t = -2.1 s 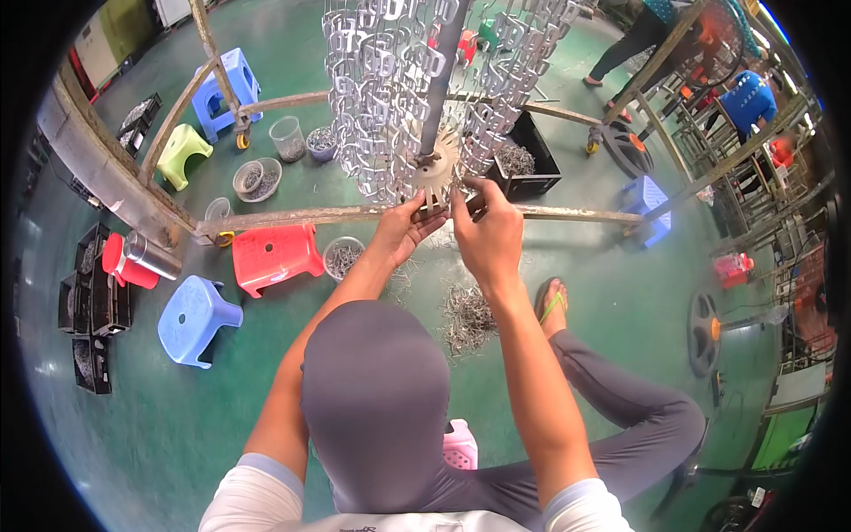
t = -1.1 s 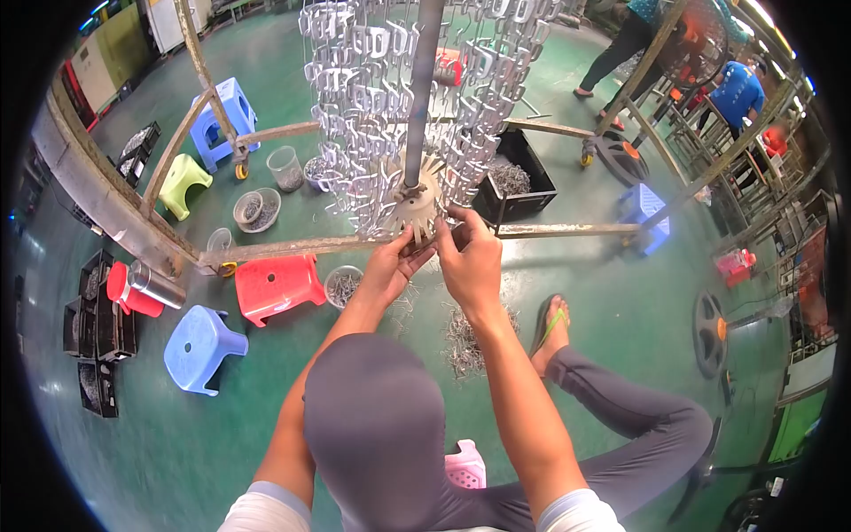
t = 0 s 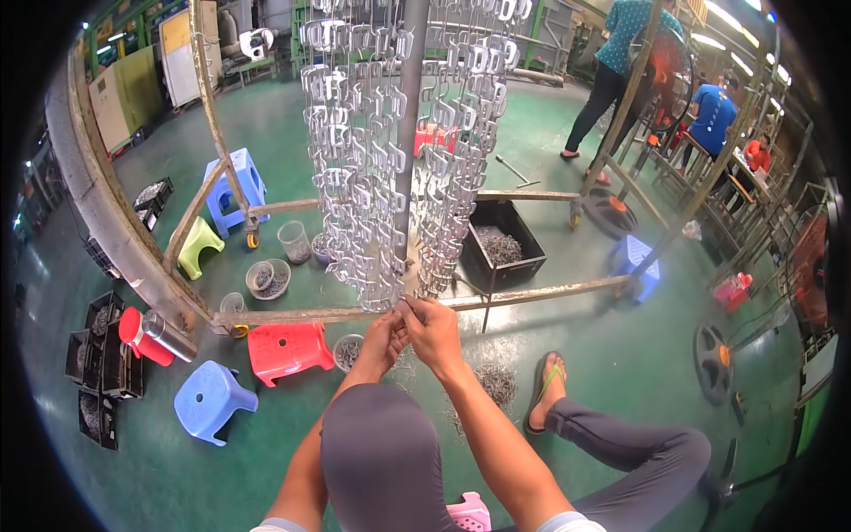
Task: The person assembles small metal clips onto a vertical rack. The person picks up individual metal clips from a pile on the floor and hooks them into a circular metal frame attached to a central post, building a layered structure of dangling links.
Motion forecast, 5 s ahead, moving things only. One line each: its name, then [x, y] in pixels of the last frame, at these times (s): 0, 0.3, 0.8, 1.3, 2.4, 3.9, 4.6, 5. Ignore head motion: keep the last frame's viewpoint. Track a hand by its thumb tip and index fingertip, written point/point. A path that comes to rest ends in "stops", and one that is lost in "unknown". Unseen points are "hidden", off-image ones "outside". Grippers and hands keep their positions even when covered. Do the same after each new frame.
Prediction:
round rack with hanging metal links: [406, 153] [405, 168] [404, 273] [403, 279] [396, 270] [398, 284] [398, 274] [410, 269]
small wire hook: hidden hidden hidden [450, 415] [417, 321] hidden hidden hidden
small wire hook: hidden hidden hidden hidden hidden hidden [446, 387] [428, 322]
left hand: [397, 312]/[405, 308] [399, 322]/[409, 326] [417, 320]/[412, 312] [419, 313]/[414, 309] [412, 309]/[405, 304] [421, 322]/[414, 308] [416, 319]/[412, 306] [417, 317]/[418, 300]
right hand: [402, 305]/[405, 299] [410, 318]/[413, 312] [420, 333]/[422, 325] [451, 417]/[455, 417] [419, 329]/[425, 321] [455, 392]/[455, 389] [450, 402]/[453, 400] [432, 332]/[435, 321]

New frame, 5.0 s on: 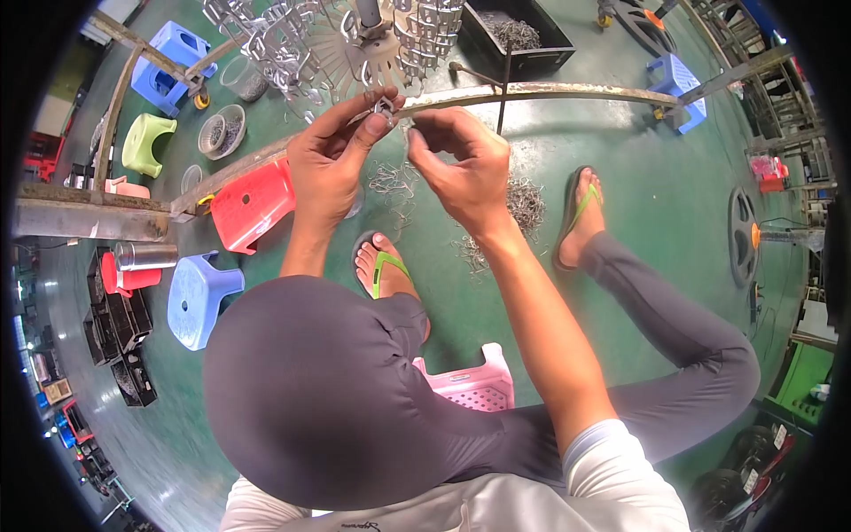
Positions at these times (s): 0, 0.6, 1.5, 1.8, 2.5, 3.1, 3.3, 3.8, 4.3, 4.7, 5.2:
round rack with hanging metal links: [356, 43] [337, 40] [350, 14] [359, 6] outside outside [388, 2] outside outside outside outside
small wire hook: [406, 125] [387, 120] [369, 92] [383, 76] [408, 66] [413, 75] [412, 76] hidden hidden hidden hidden
left hand: [383, 120]/[382, 92] [376, 123]/[371, 90] [375, 114]/[372, 105] [384, 98]/[382, 94] [382, 64]/[399, 63] [390, 67]/[405, 69] [389, 68]/[405, 70] [388, 82]/[402, 81] [379, 82]/[398, 87] [379, 83]/[399, 82] [372, 123]/[383, 126]
right hand: [415, 141]/[419, 122] [398, 137]/[395, 118] [370, 88]/[385, 84] [385, 69]/[400, 68] [415, 61]/[423, 71] [418, 72]/[429, 81] [416, 74]/[430, 78] [414, 76]/[435, 71] [428, 96]/[443, 84] [390, 102]/[413, 78] [385, 118]/[400, 123]

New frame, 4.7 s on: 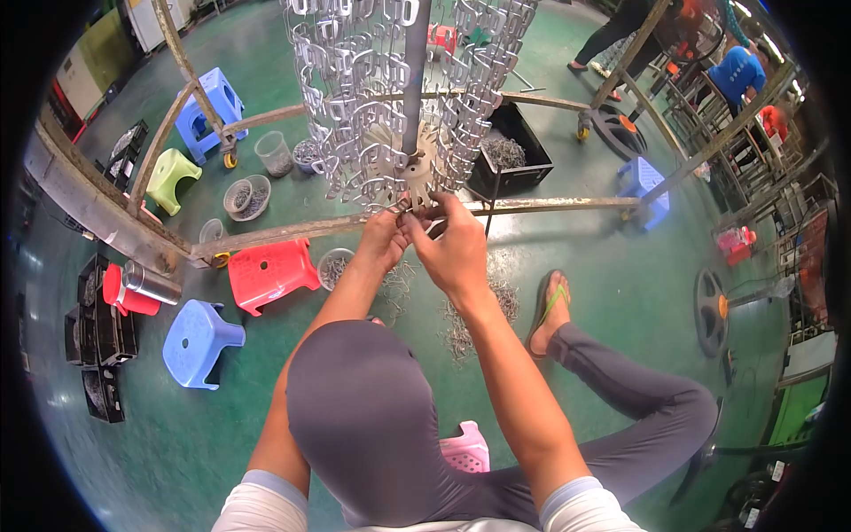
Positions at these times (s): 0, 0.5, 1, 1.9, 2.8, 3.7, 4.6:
round rack with hanging metal links: [410, 100] [403, 114] [382, 184] [396, 193] [378, 175] [397, 170] [387, 161]
small wire hook: hidden hidden hidden [451, 296] [433, 278] [411, 249] [389, 223]
left hand: [401, 195]/[415, 196] [396, 227]/[402, 230] [411, 231]/[404, 230] [408, 233]/[401, 229] [399, 239]/[392, 232] [401, 238]/[394, 232] [391, 239]/[389, 232]
right hand: [417, 216]/[433, 200] [411, 226]/[419, 231] [413, 249]/[421, 253] [450, 304]/[457, 298] [435, 277]/[442, 271] [419, 260]/[420, 248] [392, 225]/[401, 219]

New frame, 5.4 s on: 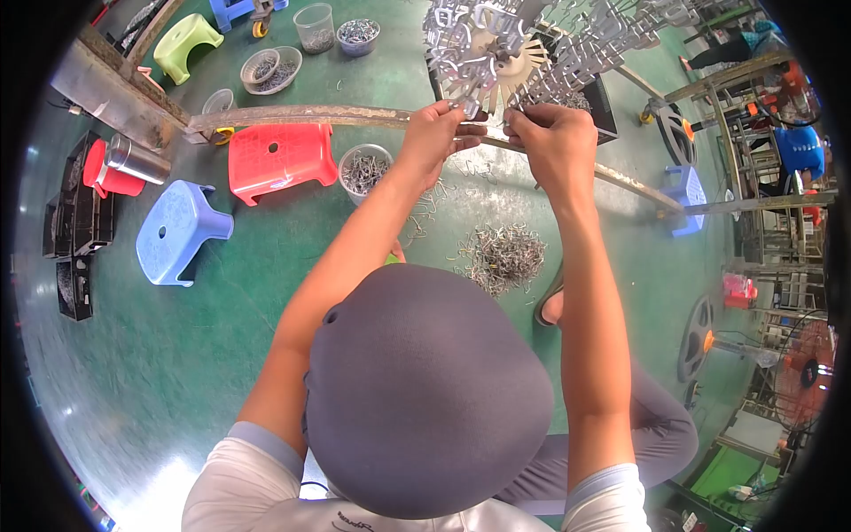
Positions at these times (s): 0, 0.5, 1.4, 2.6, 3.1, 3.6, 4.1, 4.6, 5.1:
round rack with hanging metal links: [519, 53] [512, 62] [507, 111] [499, 123] [503, 116] [507, 106] [513, 97] [497, 78] [511, 74]
small wire hook: hidden hidden hidden hidden [467, 308] [468, 293] [504, 200] [501, 160] [497, 137]
left hand: [471, 102]/[475, 108] [478, 103]/[484, 114] [510, 180]/[499, 151] [503, 192]/[503, 163] [498, 185]/[495, 157] [494, 186]/[495, 161] [495, 192]/[497, 180] [488, 169]/[491, 158] [492, 154]/[492, 142]
right hand: [516, 115]/[519, 112] [513, 126]/[515, 127] [512, 182]/[515, 188] [477, 305]/[476, 303] [475, 312]/[478, 310] [472, 295]/[478, 289] [501, 215]/[517, 204] [506, 165]/[510, 152] [514, 138]/[515, 139]

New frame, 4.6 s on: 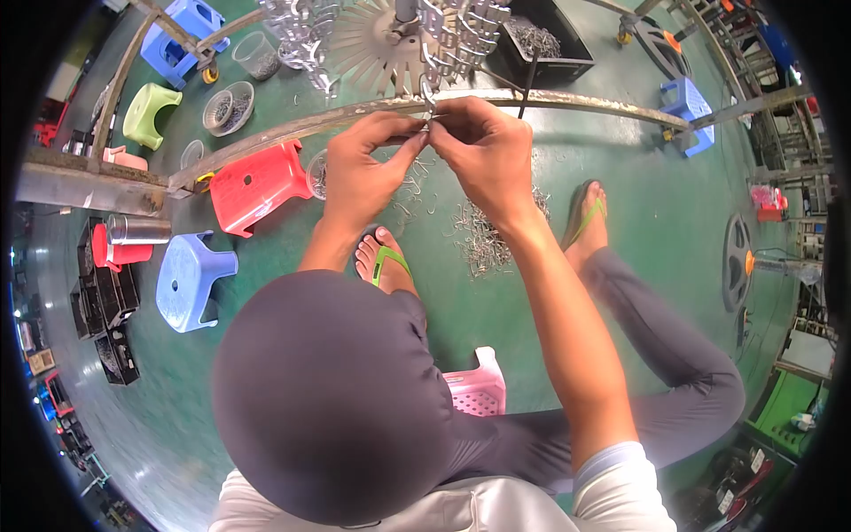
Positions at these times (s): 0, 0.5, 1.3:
round rack with hanging metal links: [392, 43] [403, 33] [406, 25]
small wire hook: [429, 124] [413, 102] [426, 79]
left hand: [419, 138]/[419, 126] [418, 121]/[415, 109] [385, 72]/[396, 80]
right hand: [435, 128]/[437, 112] [422, 97]/[432, 98] [431, 76]/[445, 77]

